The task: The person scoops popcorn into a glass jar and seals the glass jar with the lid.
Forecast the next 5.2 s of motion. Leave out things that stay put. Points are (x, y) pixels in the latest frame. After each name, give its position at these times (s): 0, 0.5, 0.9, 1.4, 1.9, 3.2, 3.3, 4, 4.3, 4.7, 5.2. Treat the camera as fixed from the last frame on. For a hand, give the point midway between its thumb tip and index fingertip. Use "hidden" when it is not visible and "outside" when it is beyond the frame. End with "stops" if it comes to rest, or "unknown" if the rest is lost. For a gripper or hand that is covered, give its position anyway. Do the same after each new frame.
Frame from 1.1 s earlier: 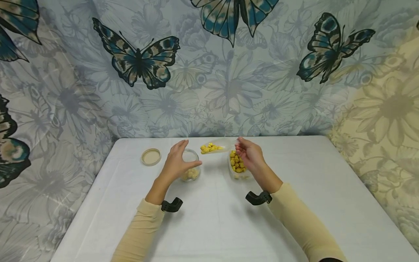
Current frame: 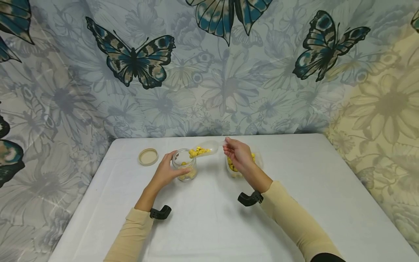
clear plastic scoop: (207, 148) (203, 146) (202, 144) (204, 145) (205, 146) (204, 146) (206, 146) (209, 142) (213, 140) (221, 137) (230, 136)
left hand: (189, 160) (189, 160) (189, 161) (189, 160) (188, 161) (188, 160) (188, 160) (188, 157) (191, 155) (194, 151) unknown
right hand: (232, 138) (224, 133) (220, 131) (225, 131) (226, 131) (226, 131) (228, 131) (234, 128) (238, 126) (246, 122) (254, 121)

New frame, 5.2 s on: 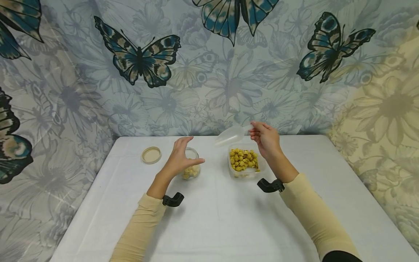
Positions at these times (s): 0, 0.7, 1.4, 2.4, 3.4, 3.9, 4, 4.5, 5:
clear plastic scoop: (233, 135) (245, 134) (257, 139) (264, 149) (252, 154) (250, 159) stops
right hand: (258, 121) (271, 121) (281, 127) (285, 136) (269, 138) (268, 151) (268, 153) (270, 154) (273, 154)

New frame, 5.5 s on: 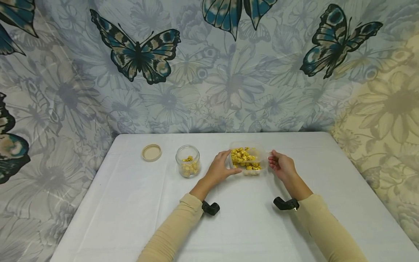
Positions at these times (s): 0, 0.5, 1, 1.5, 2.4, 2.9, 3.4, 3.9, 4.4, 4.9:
clear plastic scoop: (251, 155) (251, 155) (253, 154) (252, 154) (253, 154) (252, 153) (252, 150) (251, 146) (248, 142) (239, 139)
right hand: (278, 152) (279, 152) (280, 151) (279, 150) (280, 150) (281, 148) (279, 144) (281, 138) (275, 134) (266, 131)

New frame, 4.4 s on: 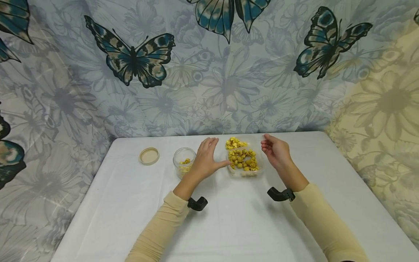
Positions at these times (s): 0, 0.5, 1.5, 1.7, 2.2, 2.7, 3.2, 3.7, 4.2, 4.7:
clear plastic scoop: (244, 143) (235, 140) (219, 144) (217, 145) (212, 147) (210, 147) (205, 147) stops
left hand: (230, 150) (221, 148) (198, 151) (193, 152) (189, 156) (189, 159) stops
right hand: (271, 134) (262, 132) (245, 135) (243, 136) (237, 139) (235, 139) (229, 134) (221, 129) (221, 129) (225, 130)

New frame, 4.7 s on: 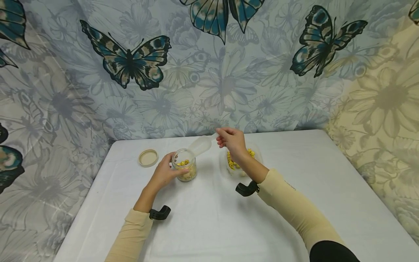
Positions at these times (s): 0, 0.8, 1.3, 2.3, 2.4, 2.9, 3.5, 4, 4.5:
clear plastic scoop: (202, 145) (201, 145) (202, 146) (204, 145) (205, 144) (211, 141) (220, 137) (229, 135) (237, 133)
left hand: (188, 161) (188, 161) (187, 161) (187, 161) (187, 160) (187, 157) (192, 151) (200, 148) (208, 146)
right hand: (222, 130) (222, 130) (222, 131) (227, 129) (228, 128) (234, 126) (245, 121) (253, 120) (262, 119)

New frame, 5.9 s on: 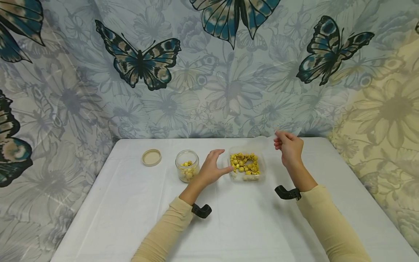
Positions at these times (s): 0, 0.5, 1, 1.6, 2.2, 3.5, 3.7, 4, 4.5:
clear plastic scoop: (259, 143) (261, 147) (257, 150) (254, 155) (253, 161) stops
right hand: (282, 132) (282, 135) (270, 140) (272, 142) (273, 153) (272, 157) (274, 157) stops

